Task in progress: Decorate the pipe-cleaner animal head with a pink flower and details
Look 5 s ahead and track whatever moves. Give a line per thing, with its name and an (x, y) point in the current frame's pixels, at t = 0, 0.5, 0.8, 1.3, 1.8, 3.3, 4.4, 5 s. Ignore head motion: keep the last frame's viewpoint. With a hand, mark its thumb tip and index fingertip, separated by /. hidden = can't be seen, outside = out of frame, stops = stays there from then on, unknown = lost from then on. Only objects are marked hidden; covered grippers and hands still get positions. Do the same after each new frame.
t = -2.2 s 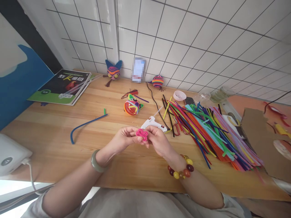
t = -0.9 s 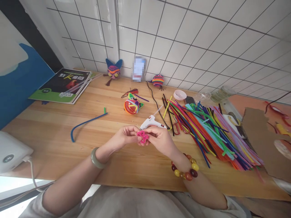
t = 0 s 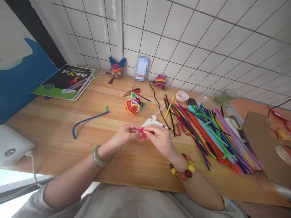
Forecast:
pink pipe-cleaner flower: (142, 133) (141, 129) (141, 128) (140, 130) (138, 127) (141, 128) (141, 126) (143, 127)
left hand: (146, 135)/(145, 133) (144, 131)/(143, 130) (142, 131)/(143, 130) (142, 128)/(141, 130) (140, 122)/(139, 128) (143, 129)/(143, 130) (144, 129)/(143, 127) (144, 130)/(145, 128)
right hand: (145, 130)/(142, 131) (145, 136)/(139, 137) (145, 136)/(140, 135) (142, 138)/(136, 138) (139, 135)/(139, 134) (144, 130)/(145, 132) (145, 127)/(143, 128) (143, 128)/(145, 132)

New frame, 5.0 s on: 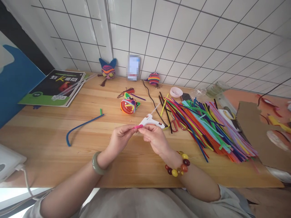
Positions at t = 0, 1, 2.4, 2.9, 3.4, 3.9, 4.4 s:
pink pipe-cleaner flower: (139, 127) (136, 131) (139, 135) (137, 130) (139, 127) (135, 121) (136, 116)
left hand: (140, 130)/(141, 128) (138, 131)/(139, 134) (141, 137)/(140, 136) (142, 136)/(141, 129) (139, 127)/(141, 127) (134, 123)/(137, 120) (139, 120)/(138, 118)
right hand: (138, 128)/(141, 132) (140, 130)/(136, 130) (138, 133)/(139, 135) (140, 128)/(138, 126) (141, 123)/(139, 124) (140, 121)/(140, 128) (137, 120)/(139, 124)

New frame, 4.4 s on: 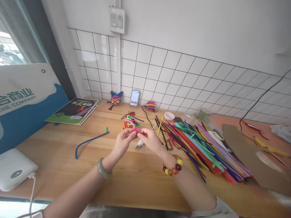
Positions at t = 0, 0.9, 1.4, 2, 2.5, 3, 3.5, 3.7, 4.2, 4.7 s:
pink pipe-cleaner flower: (136, 130) (157, 116) (156, 115) (155, 117) (155, 119) (157, 117) (154, 117) stops
left hand: (138, 132)/(138, 132) (157, 114)/(155, 117) (157, 115)/(158, 116) (157, 117)/(157, 119) (156, 116)/(155, 121) (157, 117)/(159, 119) (156, 117)/(155, 122) (154, 117)/(155, 117) stops
right hand: (137, 134)/(139, 138) (157, 118)/(156, 121) (158, 114)/(159, 121) (158, 115)/(158, 120) (155, 117)/(155, 120) (157, 115)/(156, 118) stops

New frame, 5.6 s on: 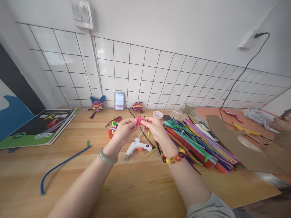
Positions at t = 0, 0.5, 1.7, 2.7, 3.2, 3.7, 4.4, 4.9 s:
multicolored pipe-cleaner animal head with green ears: (113, 131) (113, 131) (132, 119) (136, 121) (137, 122) (137, 122) (138, 123) (136, 123)
left hand: (139, 120)/(139, 121) (126, 117)/(119, 114) (137, 126)/(133, 115) (141, 127)/(135, 116) (142, 127)/(137, 116) (142, 129)/(137, 117) (139, 122)/(137, 117) (135, 121)/(133, 117)
right hand: (140, 120)/(140, 122) (143, 118)/(143, 121) (141, 118)/(141, 118) (140, 118)/(141, 120) (141, 118)/(142, 121) (141, 119)/(142, 121) (140, 120)/(141, 122) (146, 114)/(143, 118)

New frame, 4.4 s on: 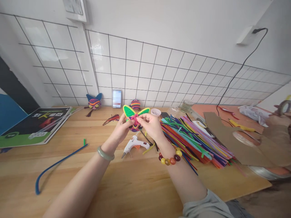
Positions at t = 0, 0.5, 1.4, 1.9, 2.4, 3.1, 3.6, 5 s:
left hand: (136, 120)/(133, 114) (132, 119)/(130, 115) (134, 119)/(133, 115) (133, 117)/(134, 115) (137, 120)/(135, 114) (137, 122)/(134, 114) (138, 122)/(135, 113) (130, 113)/(134, 113)
right hand: (137, 117)/(138, 120) (142, 112)/(140, 116) (137, 116)/(139, 111) (137, 118)/(141, 112) (137, 118)/(140, 112) (137, 118)/(138, 112) (136, 118)/(135, 115) (137, 118)/(136, 114)

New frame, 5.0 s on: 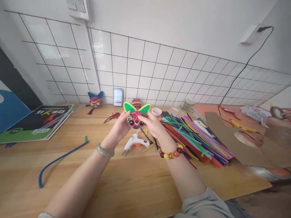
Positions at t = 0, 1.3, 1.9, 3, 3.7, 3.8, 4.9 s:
pink pipe-cleaner flower: (135, 116) (133, 117) (135, 115) (140, 112) (135, 114) (134, 114) (138, 116)
left hand: (131, 111)/(135, 111) (129, 114)/(128, 111) (125, 112)/(128, 105) (132, 110)/(135, 107) (132, 113)/(133, 110) (132, 113)/(133, 109) (136, 113)/(136, 111)
right hand: (138, 116)/(137, 112) (134, 117)/(142, 104) (136, 115)/(140, 107) (140, 111)/(140, 110) (140, 111)/(140, 108) (141, 111)/(140, 108) (139, 114)/(140, 115)

